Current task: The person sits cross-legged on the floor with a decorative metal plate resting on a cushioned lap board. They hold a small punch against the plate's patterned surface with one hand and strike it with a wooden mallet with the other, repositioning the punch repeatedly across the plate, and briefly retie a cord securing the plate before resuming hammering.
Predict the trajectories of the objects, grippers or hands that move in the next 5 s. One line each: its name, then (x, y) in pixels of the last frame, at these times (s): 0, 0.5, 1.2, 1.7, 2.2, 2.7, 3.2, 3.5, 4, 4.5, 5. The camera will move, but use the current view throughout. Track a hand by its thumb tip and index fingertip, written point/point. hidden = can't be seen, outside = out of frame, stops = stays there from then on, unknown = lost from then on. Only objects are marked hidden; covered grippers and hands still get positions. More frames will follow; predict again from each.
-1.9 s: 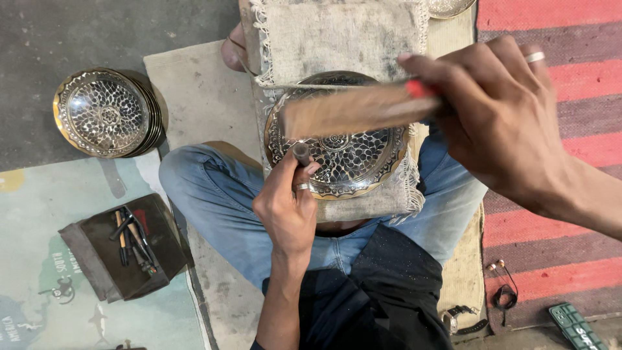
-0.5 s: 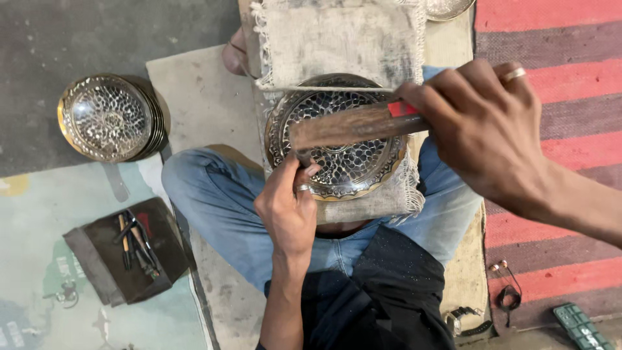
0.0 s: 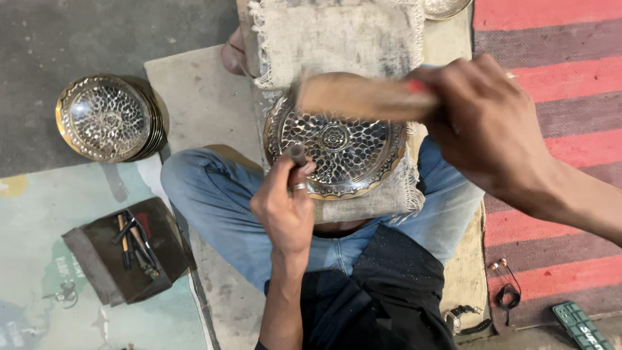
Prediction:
wooden mallet with red tape: (381, 99) (438, 49) (405, 102) (396, 115) (397, 91) (387, 117) (385, 94) (383, 120) (391, 112) (453, 84) (429, 115)
small metal punch: (298, 158) (276, 172) (317, 172) (318, 173) (315, 168) (315, 170) (315, 168) (316, 169) (315, 165) (346, 158) (346, 161)
left hand: (298, 170)/(298, 148) (298, 170)/(286, 163) (321, 184)/(322, 168) (321, 187)/(323, 170) (315, 188)/(320, 168) (316, 189)/(319, 167) (316, 190)/(317, 164) (315, 194)/(320, 164) (317, 192)/(317, 162) (336, 174)/(347, 148) (338, 173)/(345, 148)
right hand: (431, 106)/(417, 76) (440, 114)/(463, 59) (463, 90)/(430, 45) (448, 107)/(422, 65) (452, 84)/(436, 38) (450, 99)/(413, 79) (436, 106)/(422, 75) (431, 112)/(425, 79) (435, 114)/(438, 76) (476, 119)/(479, 63) (484, 99)/(466, 96)

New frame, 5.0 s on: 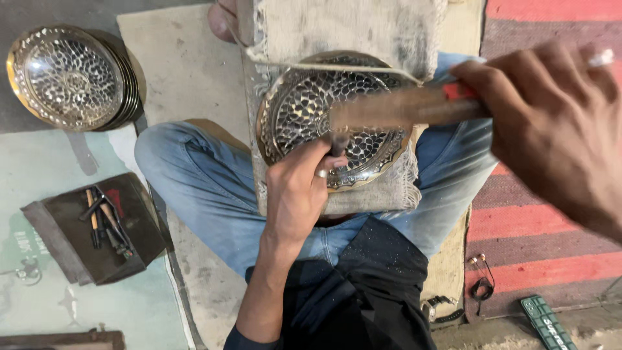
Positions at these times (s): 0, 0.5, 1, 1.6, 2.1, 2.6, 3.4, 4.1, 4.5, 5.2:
wooden mallet with red tape: (428, 105) (422, 104) (452, 85) (449, 63) (423, 110) (484, 75) (417, 109) (424, 98) (402, 114) (477, 59)
left hand: (329, 158)/(338, 133) (325, 157)/(335, 130) (324, 158)/(335, 133) (322, 159)/(334, 136) (321, 161)/(336, 136) (332, 151)/(337, 133) (330, 150)/(335, 135) (324, 153)/(333, 137) (320, 151)/(334, 130) (316, 160)/(331, 137)
right hand: (485, 93)/(469, 88) (483, 99)/(478, 67) (480, 109)/(461, 79) (450, 112)/(462, 72) (450, 115)/(460, 81) (475, 99)/(485, 58) (455, 97)/(459, 73) (445, 105)/(459, 78) (449, 114)/(447, 89) (446, 114)/(449, 85)

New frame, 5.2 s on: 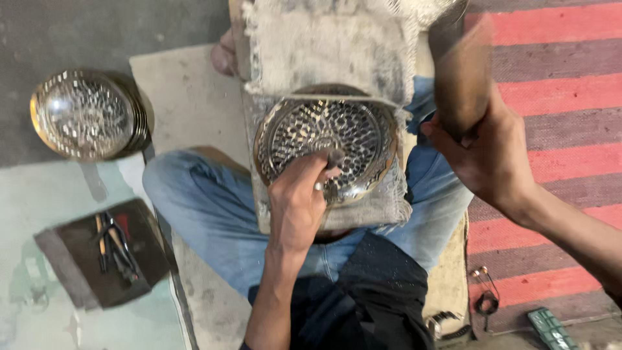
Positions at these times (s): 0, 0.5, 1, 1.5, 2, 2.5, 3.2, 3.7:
wooden mallet with red tape: (461, 80) (456, 99) (486, 87) (412, 137) (457, 98) (423, 135) (413, 139) (470, 109)
small metal punch: (333, 159) (347, 160) (347, 160) (344, 164) (347, 160) (349, 160) (345, 163) (352, 159)
left hand: (315, 180)/(328, 157) (325, 177)/(349, 151) stops
right hand: (437, 131)/(437, 104) (441, 153)/(457, 115) (447, 135)/(470, 99) (458, 138)/(453, 118) (447, 142)/(452, 113) (445, 150)/(444, 116) (449, 149)/(442, 122) (431, 150)/(446, 127)

